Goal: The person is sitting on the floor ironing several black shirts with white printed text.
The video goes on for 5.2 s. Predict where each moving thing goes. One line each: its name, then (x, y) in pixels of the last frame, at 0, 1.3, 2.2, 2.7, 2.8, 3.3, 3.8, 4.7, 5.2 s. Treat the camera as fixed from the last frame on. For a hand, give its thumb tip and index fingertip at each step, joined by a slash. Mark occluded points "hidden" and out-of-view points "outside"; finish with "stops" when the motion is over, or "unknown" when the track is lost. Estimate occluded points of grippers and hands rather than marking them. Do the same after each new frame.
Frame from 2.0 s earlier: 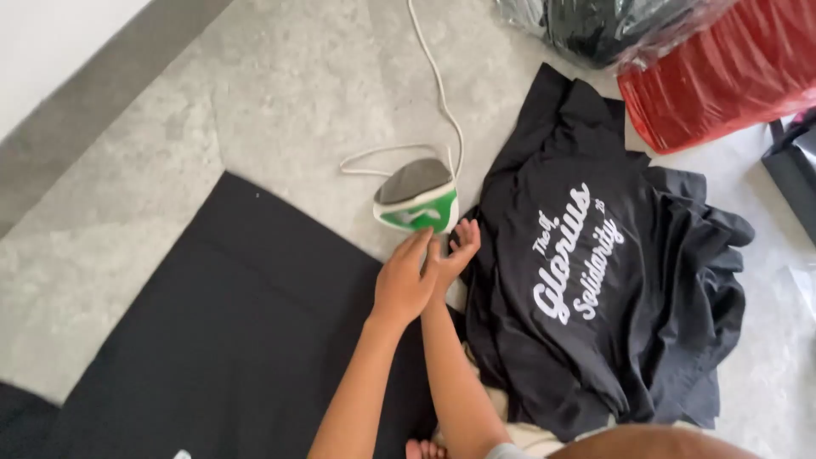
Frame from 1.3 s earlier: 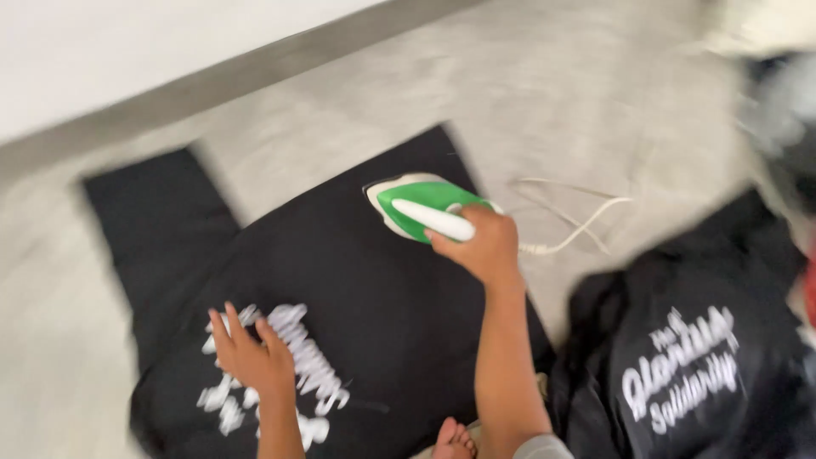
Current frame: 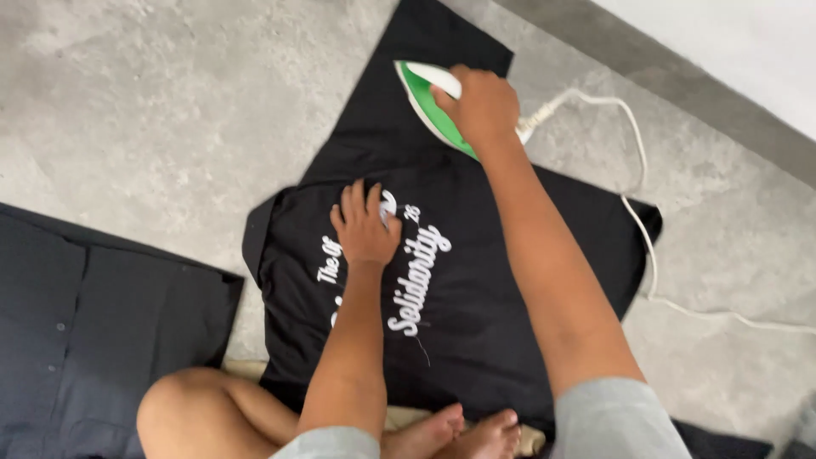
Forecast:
green and white corded iron: (449, 108) (479, 100) (488, 98) (467, 65) (458, 65) (447, 65) (442, 79) (440, 72) (458, 64)
left hand: (389, 215)/(374, 185) (391, 214)/(380, 173) (397, 216)/(384, 175) (397, 217)/(385, 175) (399, 216)/(387, 174) (398, 207)/(384, 170) (397, 177)/(389, 130) (394, 171)/(383, 139) (394, 173)/(385, 131)
right hand: (437, 92)/(458, 80) (461, 111)/(481, 95) (470, 92)/(493, 78) (454, 49)/(485, 44) (439, 56)/(468, 44) (417, 64)/(449, 42) (416, 82)/(438, 54) (420, 64)/(452, 44) (435, 59)/(468, 38)

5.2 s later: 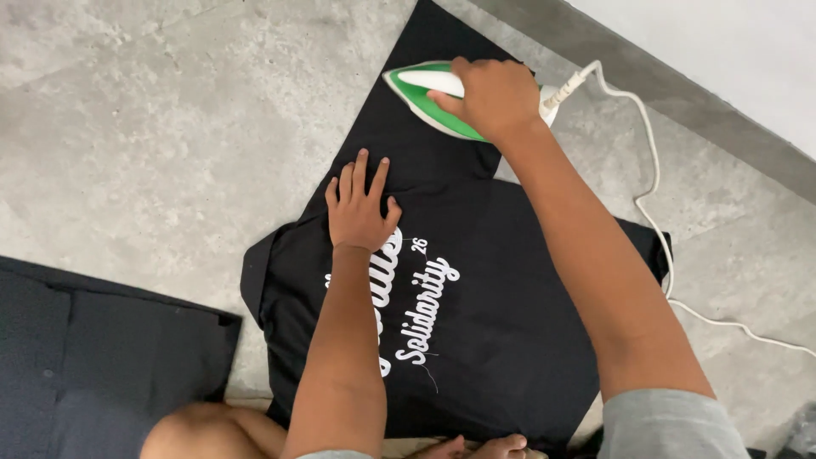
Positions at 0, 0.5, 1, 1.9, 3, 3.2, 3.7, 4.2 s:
green and white corded iron: (456, 99) (469, 110) (493, 127) (443, 88) (444, 116) (443, 120) (414, 156) (455, 162)
left hand: (390, 201)/(383, 160) (391, 203)/(384, 162) (392, 203)/(385, 163) (392, 206)/(384, 164) (391, 205)/(384, 162) (366, 230)/(353, 191) (338, 257)/(313, 222) (346, 252)/(324, 216)
right hand: (435, 94)/(467, 76) (453, 96)/(483, 82) (479, 115)/(514, 111) (428, 64)/(465, 61) (422, 103)/(453, 86) (423, 106)/(455, 93) (393, 170)/(414, 146) (446, 148)/(474, 141)

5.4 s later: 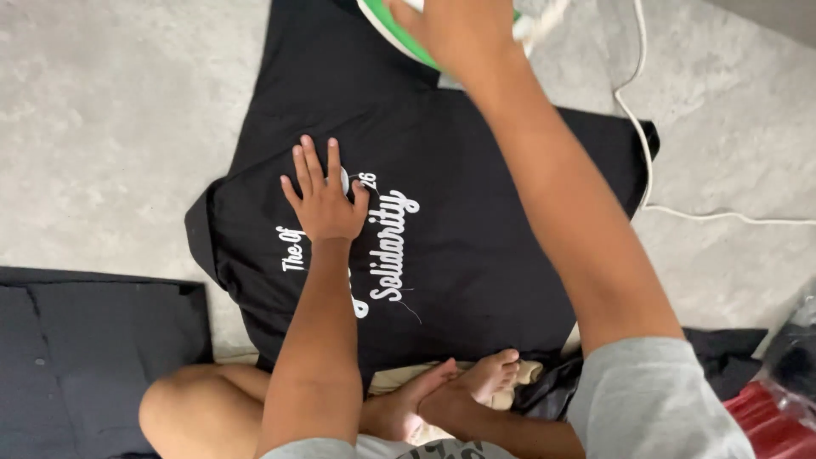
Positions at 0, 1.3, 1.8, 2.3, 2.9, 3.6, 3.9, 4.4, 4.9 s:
green and white corded iron: (427, 26) (500, 159) (614, 168) (546, 165) (609, 184) (569, 284) (567, 306) (569, 327) (595, 289)
left hand: (358, 185)/(335, 141) (438, 197)/(433, 157) (433, 194)/(427, 156) (430, 198)/(424, 157) (439, 194)/(433, 154) (489, 317)/(498, 297) (508, 339)/(529, 320) (484, 335)/(506, 323) (506, 313)/(519, 289)
right hand: (409, 17)/outside (499, 156)/(504, 123) (629, 152)/(644, 127) (543, 157)/(549, 125) (623, 180)/(645, 155) (580, 296)/(585, 289) (582, 317)/(583, 311) (557, 336)/(561, 342) (608, 307)/(610, 290)

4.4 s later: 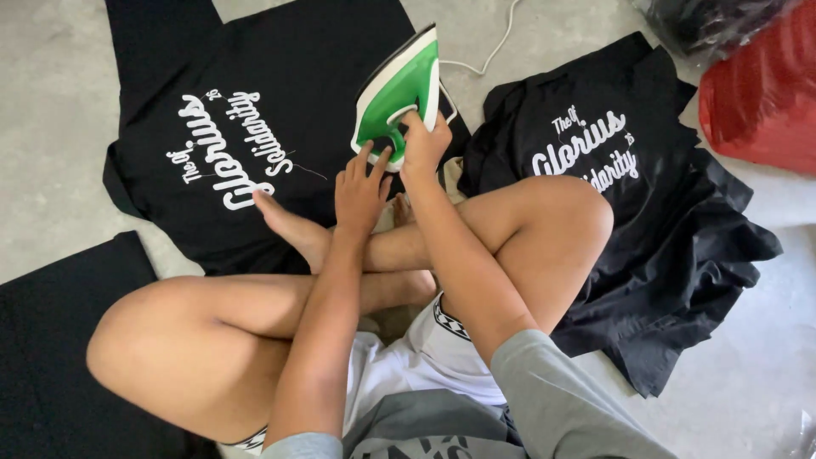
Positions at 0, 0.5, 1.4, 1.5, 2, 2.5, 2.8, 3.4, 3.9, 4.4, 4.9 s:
green and white corded iron: (398, 102) (408, 58) (496, 13) (493, 13) (489, 13) (472, 39) (454, 51) stops
black button shirt with white lettering: (274, 134) (274, 134) (274, 134) (274, 134) (274, 134) (274, 134) (274, 134) (305, 151) (307, 155) (301, 151) (296, 160)
left hand: (388, 175)/(386, 150) (402, 152)/(379, 121) (436, 83)/(439, 84) (435, 71)/(439, 68) (435, 50)/(443, 46) (418, 101)/(424, 93) (346, 173)/(342, 179) (264, 255)/(240, 262) (239, 243)/(242, 241) (209, 215)/(211, 207) (208, 218)/(201, 202)
right hand: (401, 118)/(408, 120) (426, 70)/(428, 61) (500, 40)/(502, 36) (497, 40)/(501, 34) (483, 48)/(487, 50) (467, 73)/(514, 63) (399, 80)/(422, 59) (373, 236)/(369, 223) (352, 204)/(347, 195) (344, 191)/(326, 175) (300, 215)/(297, 215)

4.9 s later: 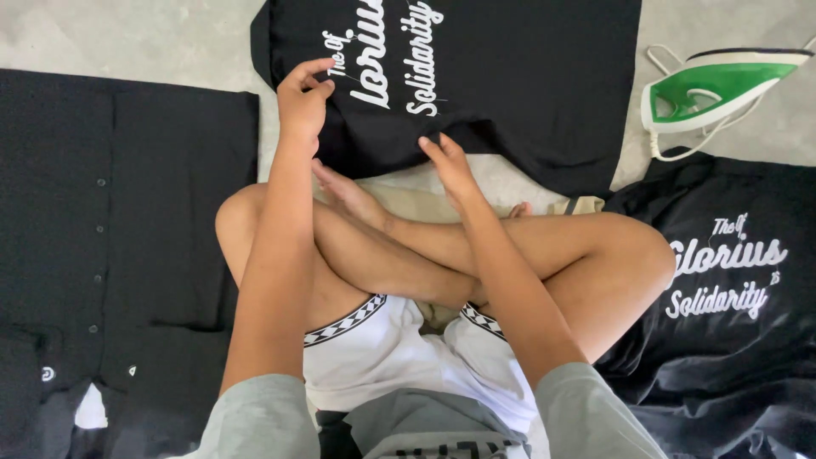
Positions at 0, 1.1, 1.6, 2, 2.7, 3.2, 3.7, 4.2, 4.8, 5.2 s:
black button shirt with white lettering: (446, 70) (478, 49) (467, 62) (468, 63) (473, 147) (454, 176) (492, 48) (485, 51) (483, 60) (489, 68)
left hand: (330, 85)/(333, 62) (401, 113)/(404, 106) (371, 92)/(374, 96) (353, 89)/(354, 91) (320, 162)/(327, 173) (387, 123)/(371, 107) outside (346, 53)/(333, 47) (360, 49)/(348, 44) (354, 80)/(342, 72)
right hand: (425, 142)/(418, 137) (526, 161)/(517, 103) (539, 172)/(538, 156) (586, 142)/(579, 130) (670, 224)/(667, 199) (615, 175)/(611, 163) unknown

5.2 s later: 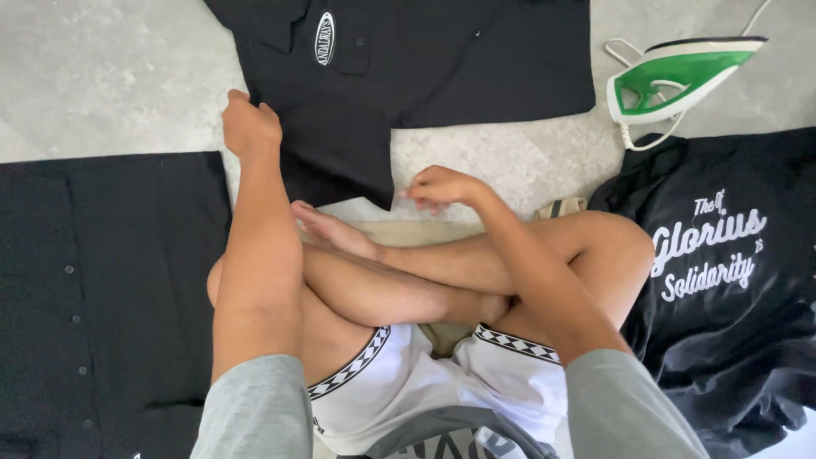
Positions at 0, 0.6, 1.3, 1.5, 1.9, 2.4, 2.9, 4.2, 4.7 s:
black button shirt with white lettering: (408, 61) (388, 64) (403, 64) (401, 70) (401, 69) (385, 52) stops
left hand: (263, 105)/(249, 100) (392, 156)/(385, 122) (388, 163)/(381, 122) (388, 162)/(382, 122) (389, 155)/(384, 128) (463, 151)/(454, 120) stops
right hand: (407, 189)/(421, 197) (568, 103)/(571, 117) (601, 94)/(591, 100) (599, 99)/(595, 100) (598, 124)/(593, 124) (515, 51)/(534, 26) (491, 11)/outside (510, 31)/outside (483, 65)/(506, 22)

